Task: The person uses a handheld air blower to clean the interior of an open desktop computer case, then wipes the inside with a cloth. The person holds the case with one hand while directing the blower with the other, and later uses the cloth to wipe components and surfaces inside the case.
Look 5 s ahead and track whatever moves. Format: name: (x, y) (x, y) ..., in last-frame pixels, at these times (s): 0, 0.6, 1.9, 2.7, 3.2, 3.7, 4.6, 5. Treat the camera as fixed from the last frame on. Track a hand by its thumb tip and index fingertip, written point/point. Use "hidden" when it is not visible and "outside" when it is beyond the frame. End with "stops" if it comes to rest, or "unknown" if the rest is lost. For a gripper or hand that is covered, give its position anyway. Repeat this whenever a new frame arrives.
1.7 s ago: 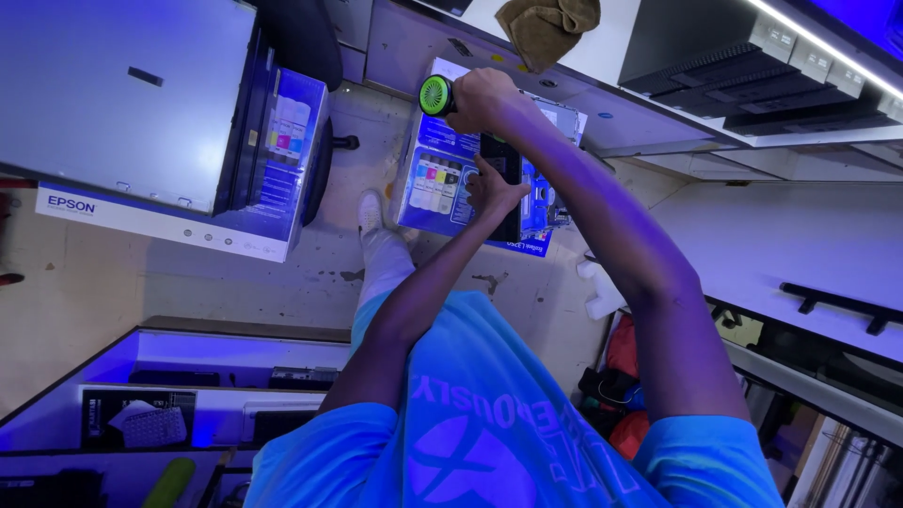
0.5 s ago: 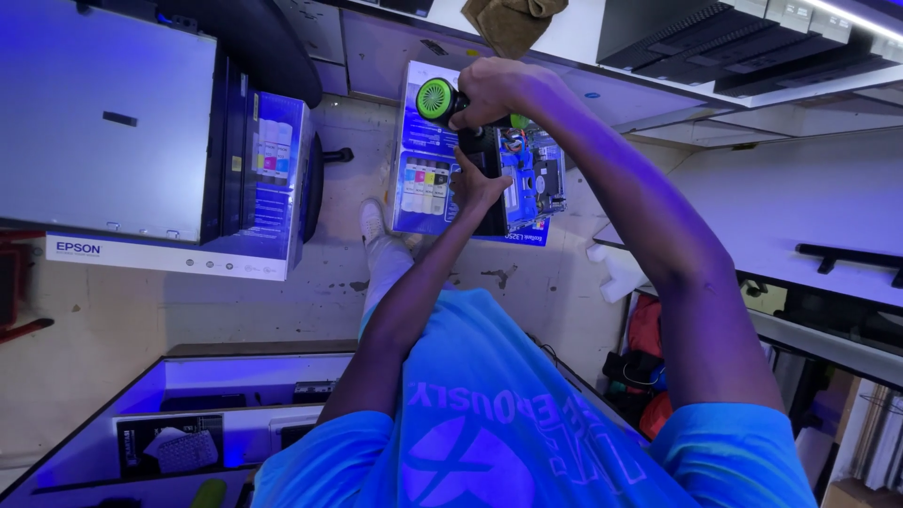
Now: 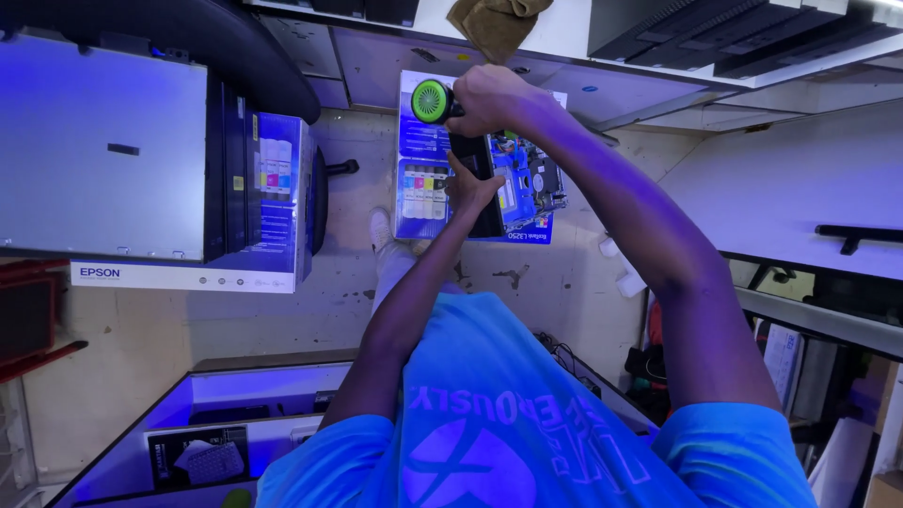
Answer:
black and green air blower: (436, 103) (473, 177) (482, 271) (523, 285) (531, 269) (546, 255) (583, 253) (590, 248)
open desktop computer case: (505, 181) (501, 151) (514, 160) (512, 146) (506, 142) (503, 137) (508, 138) (502, 144)
left hand: (503, 177)/(446, 152) (446, 137)/(447, 155) (509, 158)/(469, 167) (494, 146)/(458, 156) (477, 128)/(456, 153) (475, 119)/(458, 145) (470, 121)/(464, 155) (472, 142)/(441, 156)
right hand: (443, 127)/(469, 109) (484, 205)/(503, 186) (481, 297)/(500, 269) (502, 285)/(508, 287) (510, 267)/(513, 269) (524, 253)/(527, 255) (562, 248)/(560, 252) (570, 250)/(569, 254)

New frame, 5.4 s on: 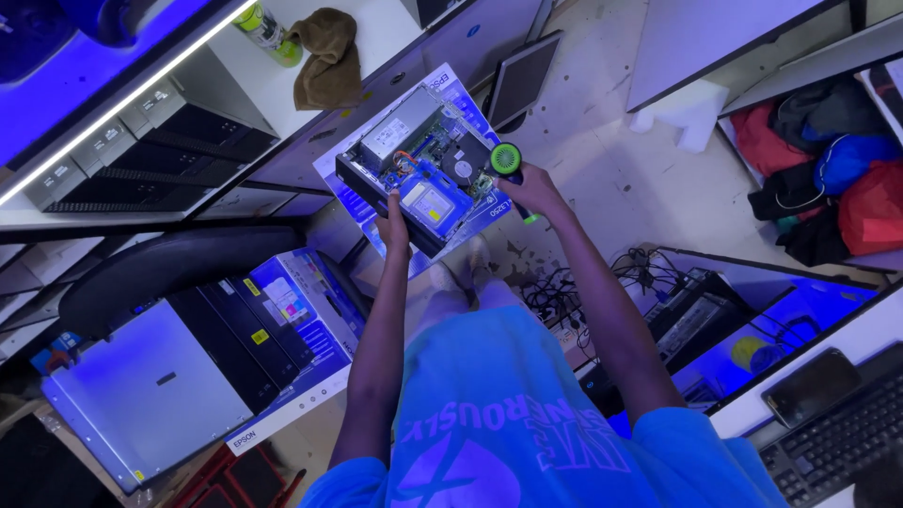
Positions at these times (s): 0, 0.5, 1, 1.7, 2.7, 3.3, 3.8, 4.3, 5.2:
black and green air blower: (506, 164) (507, 153) (521, 147) (521, 144) (511, 154) (454, 128) (455, 132) (451, 125) (454, 116)
right hand: (500, 184)/(507, 184) (506, 175)/(513, 173) (517, 166)/(522, 172) (518, 167)/(525, 177) (513, 179)/(520, 181) (452, 149)/(467, 138) (452, 148)/(458, 148) (447, 149)/(456, 140) (446, 141)/(460, 137)

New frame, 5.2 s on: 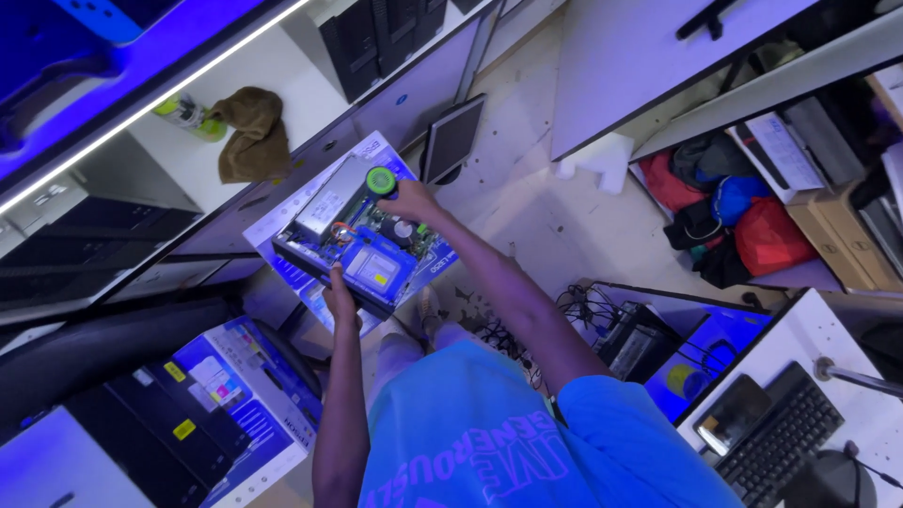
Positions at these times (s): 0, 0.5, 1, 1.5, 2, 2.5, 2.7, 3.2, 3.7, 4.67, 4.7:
black and green air blower: (381, 183) (384, 185) (387, 188) (383, 200) (391, 189) (319, 229) (311, 240) (309, 241) (339, 212) (380, 143) (379, 141)
right hand: (374, 208)/(388, 202) (381, 205)/(399, 196) (382, 214)/(387, 217) (380, 226)/(387, 230) (384, 213)/(392, 213) (318, 250)/(334, 242) (312, 268)/(331, 257) (312, 266)/(334, 247) (329, 233)/(347, 220) (372, 165)/(385, 165) (370, 164)/(384, 165)

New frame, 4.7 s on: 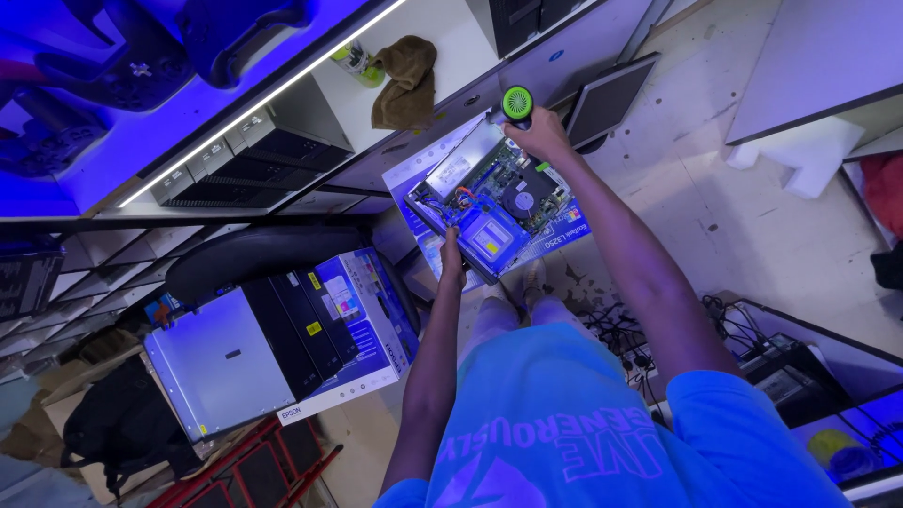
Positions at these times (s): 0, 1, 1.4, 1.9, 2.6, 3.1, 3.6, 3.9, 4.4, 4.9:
black and green air blower: (518, 107) (497, 156) (512, 155) (494, 162) (526, 205) (536, 223) (529, 191) (483, 116) (440, 38) (452, 37)
open desktop computer case: (487, 195) (482, 197) (479, 198) (478, 200) (466, 201) stops
left hand: (462, 226)/(466, 237) (461, 223)/(462, 239) (461, 224)/(462, 240) (458, 224)/(456, 239) (447, 220)/(442, 235) (444, 221)/(441, 235) (443, 221)/(438, 234) (439, 218)/(431, 236) (435, 227)/(435, 233) (436, 227)/(435, 236)
right hand: (503, 131)/(518, 134) (496, 180)/(516, 169) (507, 175)/(527, 160) (491, 190)/(508, 181) (521, 223)/(530, 226) (531, 240)/(538, 242) (523, 209)/(537, 187) (471, 132)/(489, 115) (423, 58)/(452, 33) (437, 50)/(460, 26)

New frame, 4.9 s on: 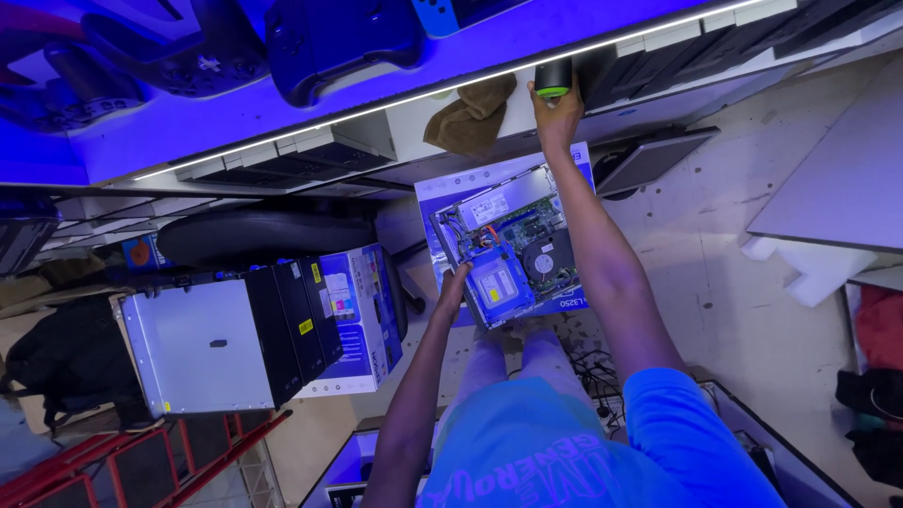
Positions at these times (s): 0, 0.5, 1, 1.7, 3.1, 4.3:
brown cloth: (470, 117) (464, 120) (579, 257) (500, 214) (539, 212) (509, 297)
right hand: (527, 83)/(559, 65) (494, 117)/(501, 105) (573, 203)/(578, 211) (462, 226)/(460, 224) (542, 209)/(546, 223) (479, 305)/(478, 294)

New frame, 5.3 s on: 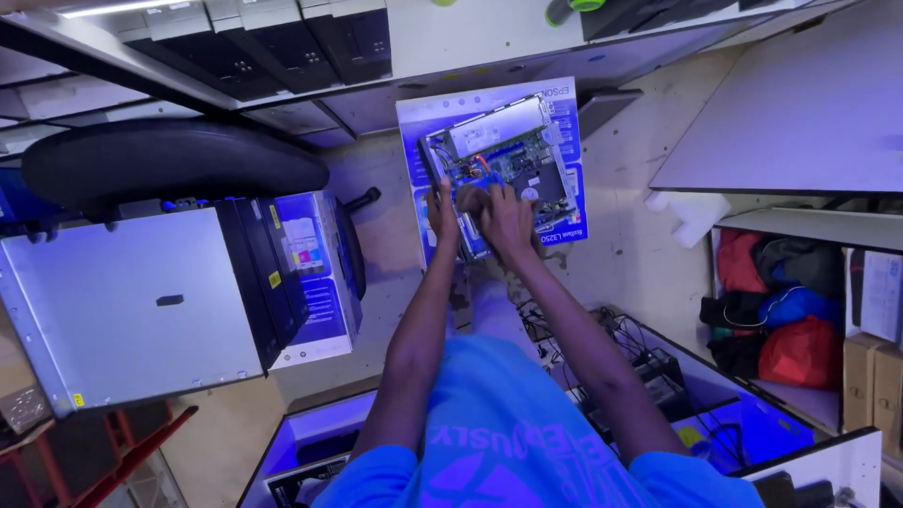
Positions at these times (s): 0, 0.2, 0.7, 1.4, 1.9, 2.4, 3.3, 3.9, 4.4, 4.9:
brown cloth: (487, 212) (492, 213) (496, 209) (568, 205) (562, 202) (555, 198) (546, 203) (551, 204) (551, 195) (547, 229)
right hand: (488, 208)/(490, 195) (463, 221)/(462, 192) (470, 206)/(463, 189) (551, 183)/(544, 162) (541, 200)/(530, 179) (535, 211)/(534, 210) (513, 189)/(502, 173) (545, 190)/(537, 170) (525, 219)/(525, 193) (555, 236)/(535, 221)

